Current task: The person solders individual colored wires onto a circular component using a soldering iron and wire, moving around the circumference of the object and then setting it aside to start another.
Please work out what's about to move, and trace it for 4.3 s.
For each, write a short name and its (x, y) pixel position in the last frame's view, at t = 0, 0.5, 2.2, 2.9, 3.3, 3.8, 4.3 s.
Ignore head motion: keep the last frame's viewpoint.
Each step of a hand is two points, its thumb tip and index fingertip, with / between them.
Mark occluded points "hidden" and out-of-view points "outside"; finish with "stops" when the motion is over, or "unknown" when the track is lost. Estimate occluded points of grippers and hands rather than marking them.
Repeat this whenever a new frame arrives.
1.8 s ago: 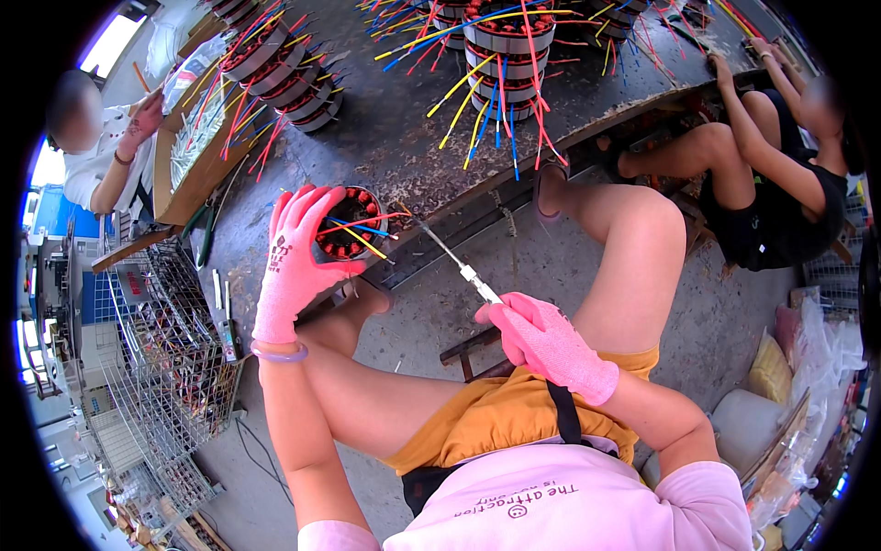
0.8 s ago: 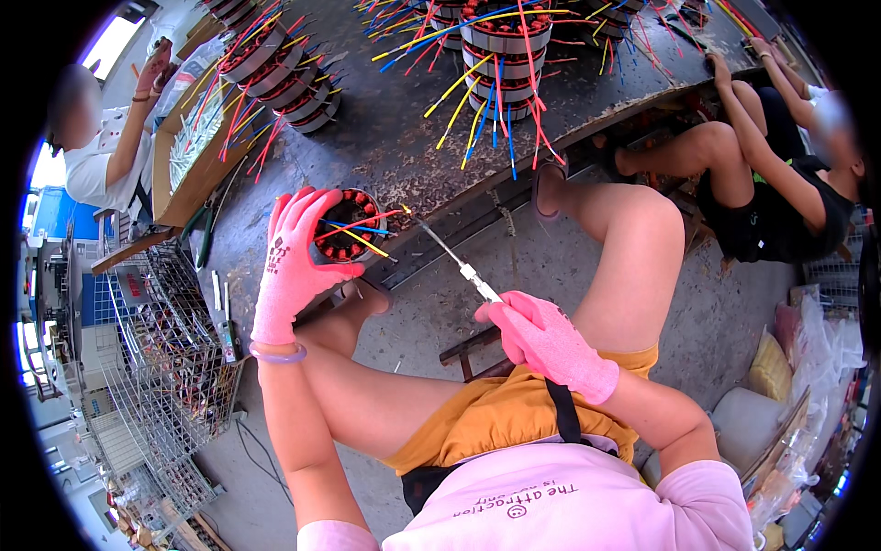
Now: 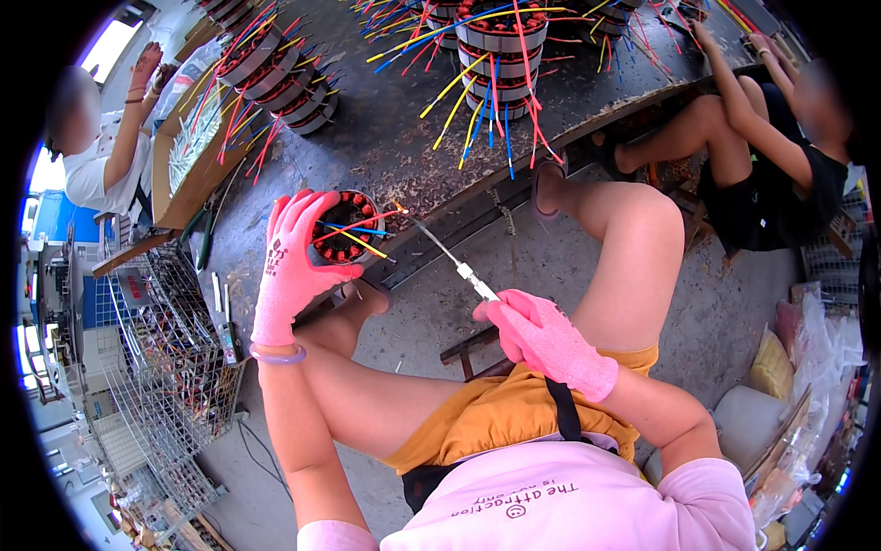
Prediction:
thin soldering torch with white handle: (469, 275) (470, 275) (469, 275) (472, 271) (496, 262) (576, 195) (589, 187)
round stator with colored wires: (343, 227) (343, 227) (345, 227) (345, 228) (329, 234) (195, 54) (239, 49)
right hand: (494, 306)/(484, 326) (495, 306)/(483, 325) (493, 306)/(480, 322) (496, 304)/(482, 320) (523, 301)/(506, 312) (613, 246)/(573, 257) (623, 241)/(584, 252)

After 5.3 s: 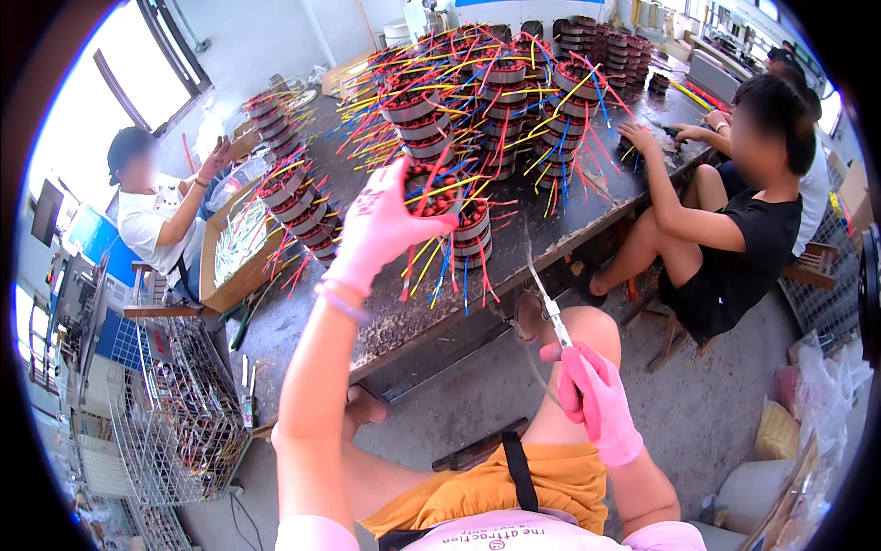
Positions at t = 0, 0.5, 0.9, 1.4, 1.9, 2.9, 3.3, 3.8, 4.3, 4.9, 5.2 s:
thin soldering torch with white handle: (553, 313) (452, 373) (449, 375) (440, 396) (433, 398) stops
round stator with colored wires: (432, 193) (340, 341) stops
left hand: (449, 227)/(400, 162) (358, 365)/(323, 312) (373, 353)/(333, 304) (349, 369)/(333, 312) (351, 368)/(328, 308) stops
right hand: (569, 351)/(543, 358) (472, 396)/(462, 406) (465, 399)/(458, 409) (455, 415)/(453, 426) (449, 417)/(445, 429) (444, 418)/(441, 430) (449, 430)/(443, 434) (443, 420)/(440, 432) stops

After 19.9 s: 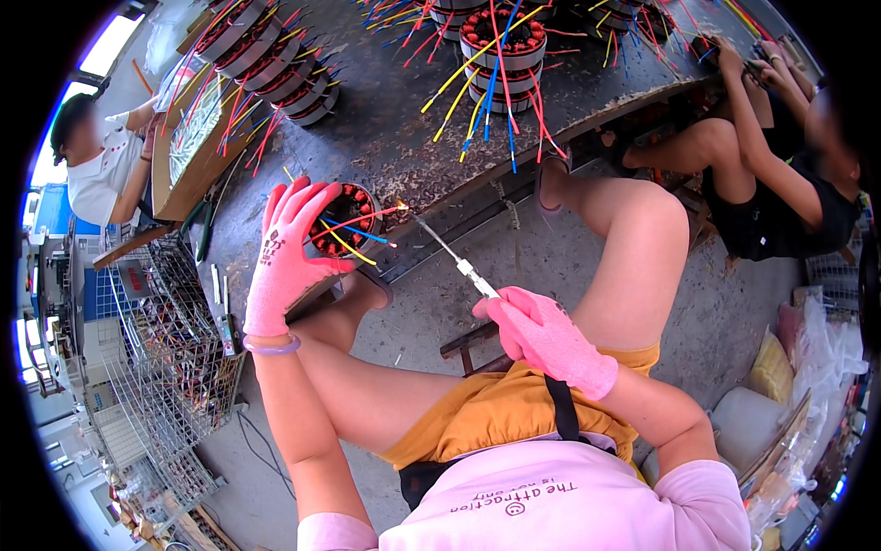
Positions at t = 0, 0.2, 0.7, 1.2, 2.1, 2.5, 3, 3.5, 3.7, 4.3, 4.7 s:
thin soldering torch with white handle: (469, 271) (471, 271) (468, 273) (469, 275) (470, 274) (470, 274) (469, 272) (479, 272) (492, 268) (548, 212) (579, 186)
round stator with colored wires: (343, 220) (343, 220) (342, 220) (342, 219) (343, 219) (343, 219) (343, 218) (344, 219) (340, 218) (157, 53) (226, 22)

